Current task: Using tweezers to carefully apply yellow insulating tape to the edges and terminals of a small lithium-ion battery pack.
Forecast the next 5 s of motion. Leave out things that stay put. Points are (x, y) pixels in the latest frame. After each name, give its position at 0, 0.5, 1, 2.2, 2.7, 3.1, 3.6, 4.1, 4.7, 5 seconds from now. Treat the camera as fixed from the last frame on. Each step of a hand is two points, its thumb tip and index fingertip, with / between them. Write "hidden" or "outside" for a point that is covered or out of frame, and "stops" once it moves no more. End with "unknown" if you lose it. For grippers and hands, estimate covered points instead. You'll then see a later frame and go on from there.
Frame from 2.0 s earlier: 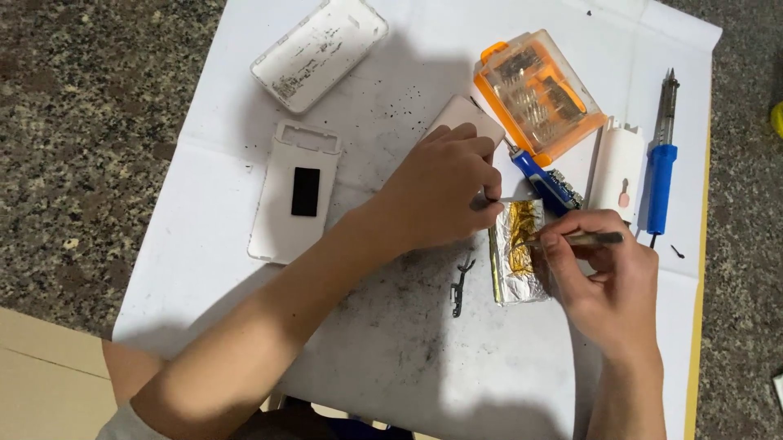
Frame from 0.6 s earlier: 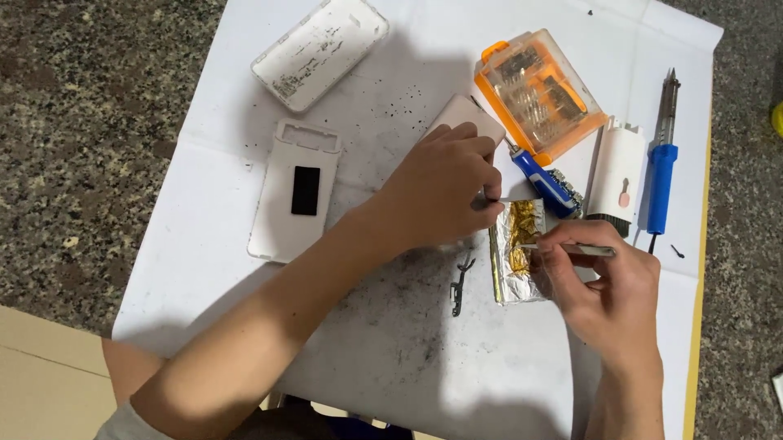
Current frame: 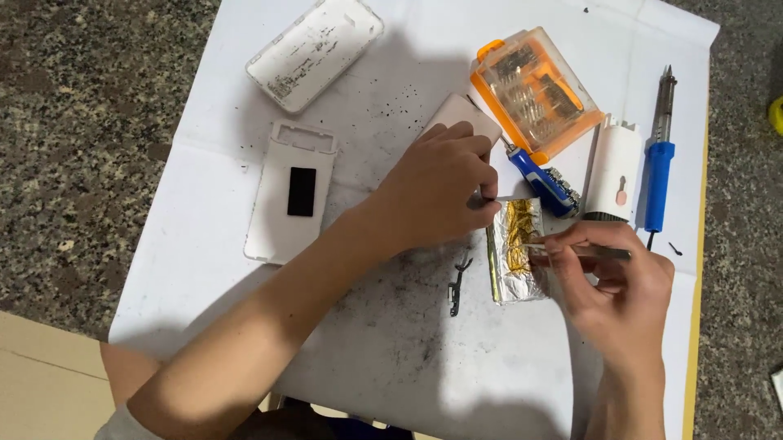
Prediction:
metal tweezers: (577, 249) (567, 251) (561, 260) (565, 258) (550, 292) (541, 294) (553, 287) (564, 278) (550, 290) (534, 300)
right hand: (558, 245)/(565, 238) (548, 244)/(555, 240) (548, 251)/(543, 249) (551, 246)/(547, 239) (527, 285)/(516, 272) (520, 295)/(511, 277) (542, 275)/(544, 263) (549, 264)/(553, 258) (537, 271)/(542, 267) (522, 280)/(519, 277)

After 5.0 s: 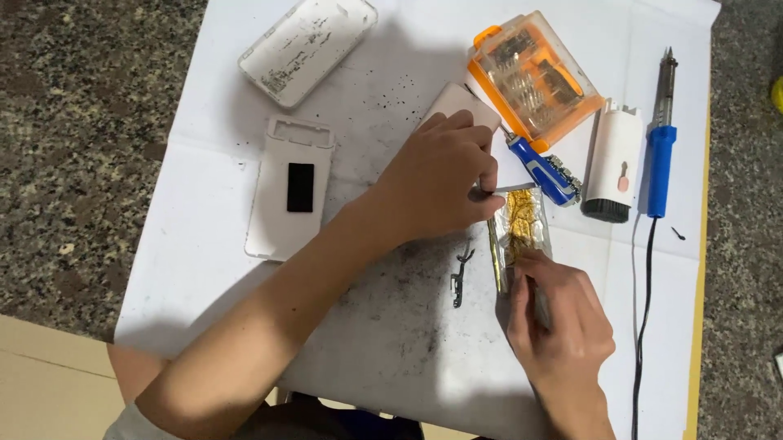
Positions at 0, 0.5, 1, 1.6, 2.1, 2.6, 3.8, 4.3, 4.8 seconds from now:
metal tweezers: (537, 291) (538, 289) (538, 288) (531, 294) (532, 286) (549, 286) (562, 271) (568, 275) (561, 274)
right hand: (525, 272)/(522, 269) (517, 279)/(504, 265) (517, 279)/(506, 266) (525, 275)/(513, 263) (517, 276)/(514, 255) (546, 267)/(539, 247) (546, 256)/(555, 252) (550, 261)/(560, 257) (544, 260)/(554, 256)

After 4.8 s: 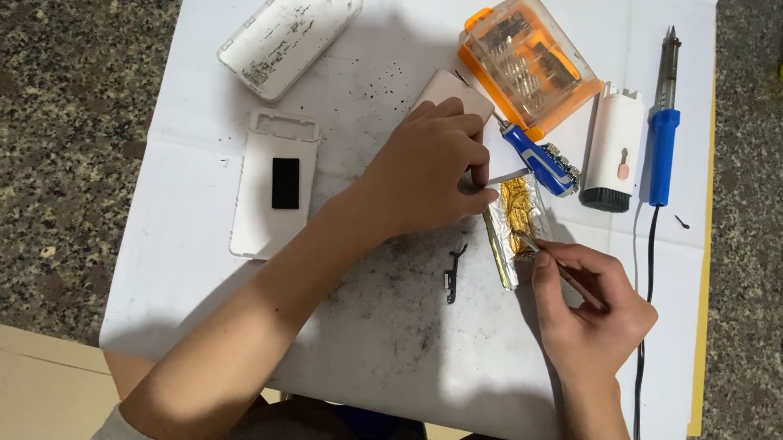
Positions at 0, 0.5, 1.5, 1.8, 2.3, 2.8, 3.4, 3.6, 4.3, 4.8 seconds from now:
metal tweezers: (562, 270) (563, 261) (566, 254) (571, 252) (577, 253) (570, 251) (575, 251) (566, 260) stops
right hand: (543, 257)/(554, 252) (537, 243)/(539, 234) (540, 237)/(528, 245) (544, 236)/(530, 243) (551, 239)/(532, 238) (543, 238)/(531, 239) (547, 238)/(527, 251) (540, 244)/(530, 241) (541, 242)/(529, 255) (541, 241)/(530, 248)

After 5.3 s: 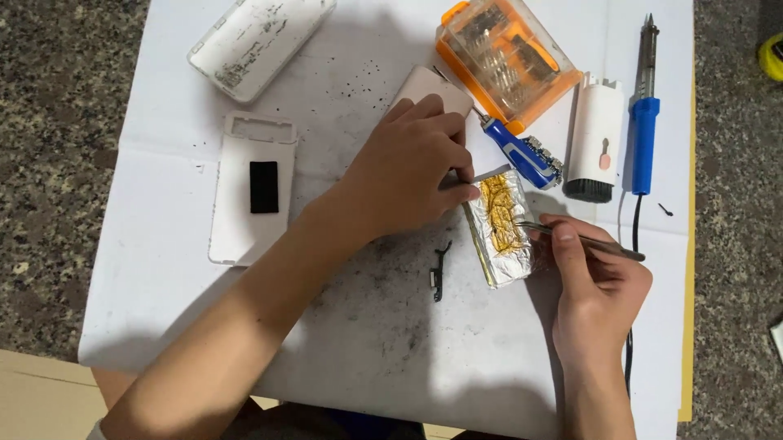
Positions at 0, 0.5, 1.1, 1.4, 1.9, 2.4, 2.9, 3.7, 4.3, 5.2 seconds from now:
metal tweezers: (581, 241) (564, 246) (557, 247) (546, 266) (539, 277) (532, 277) (531, 276) (529, 277) (559, 263) (530, 283)
left hand: (477, 196)/(463, 181) (477, 195)/(458, 185) (480, 195)/(454, 187) (480, 187)/(451, 191) (478, 195)/(451, 195) (482, 201)/(468, 187) (481, 198)/(461, 194) (478, 224)/(497, 163) (474, 244)/(485, 167) (478, 253)/(480, 175)
right hand: (559, 229)/(545, 230) (532, 237)/(533, 232) (530, 235)/(534, 230) (517, 241)/(519, 242) (514, 243)/(510, 254) (500, 257)/(493, 254) (502, 252)/(491, 252) (508, 244)/(511, 243) (517, 245)/(534, 249) (508, 253)/(512, 259)

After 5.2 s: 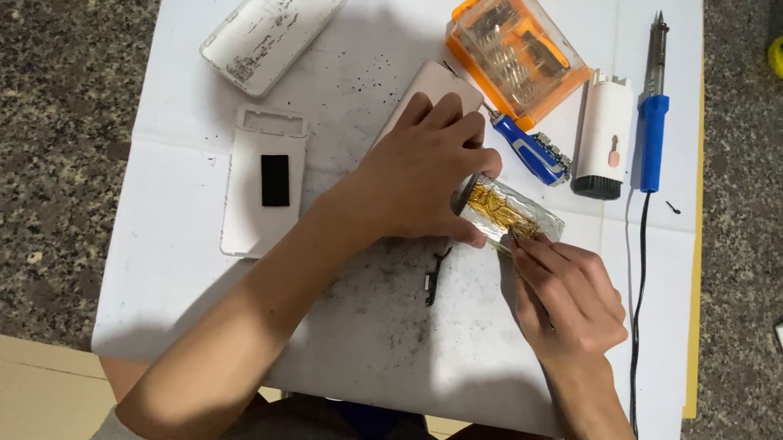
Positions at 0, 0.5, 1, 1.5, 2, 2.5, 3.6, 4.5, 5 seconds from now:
metal tweezers: (533, 281) (536, 286) (535, 280) (541, 277) (548, 279) (588, 273) (557, 284) (587, 262) (591, 261)
left hand: (481, 251)/(484, 172) (485, 251)/(483, 178) (486, 252)/(481, 183) (487, 253)/(480, 182) (486, 251)/(482, 183) (488, 250)/(484, 183) (489, 254)/(484, 186) (497, 249)/(474, 190) (492, 249)/(481, 183)
right hand: (511, 251)/(516, 256) (510, 256)/(514, 264) (527, 254)/(517, 253) (545, 251)/(525, 250) (537, 246)/(529, 258) (554, 244)/(569, 254) (543, 248)/(540, 262) (546, 233)/(564, 239) (552, 233)/(571, 241)

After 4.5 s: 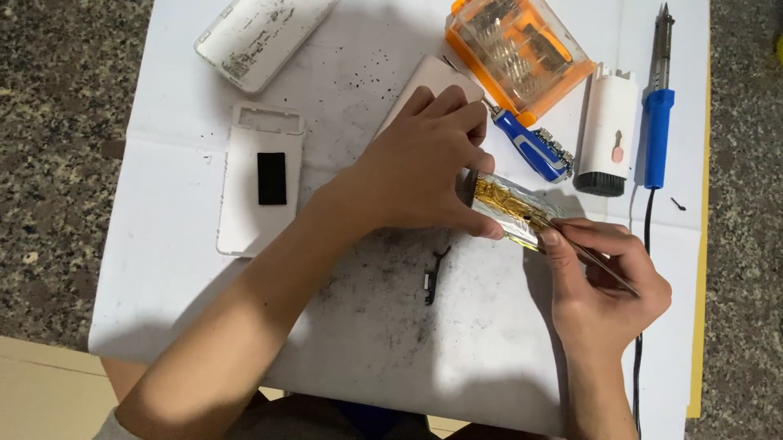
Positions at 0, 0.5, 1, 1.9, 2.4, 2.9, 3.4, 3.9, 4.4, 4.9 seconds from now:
metal tweezers: (591, 258) (595, 258) (576, 261) (558, 267) (559, 266) (565, 267) (600, 244) (590, 241) (579, 239) (594, 229)
left hand: (499, 245)/(476, 186) (494, 246)/(483, 178) (480, 243)/(491, 172) (476, 236)/(500, 165) (475, 234)/(501, 163) (475, 227)/(509, 152) (483, 179)/(487, 163) (490, 193)/(464, 184) (492, 196)/(485, 181) (492, 192)/(490, 171)
right hand: (549, 229)/(567, 235) (555, 229)/(575, 237) (532, 236)/(546, 243) (522, 244)/(532, 249) (518, 247)/(528, 251) (523, 243)/(535, 252) (567, 218)/(584, 224) (556, 221)/(572, 217) (550, 216)/(559, 212) (557, 207)/(568, 204)

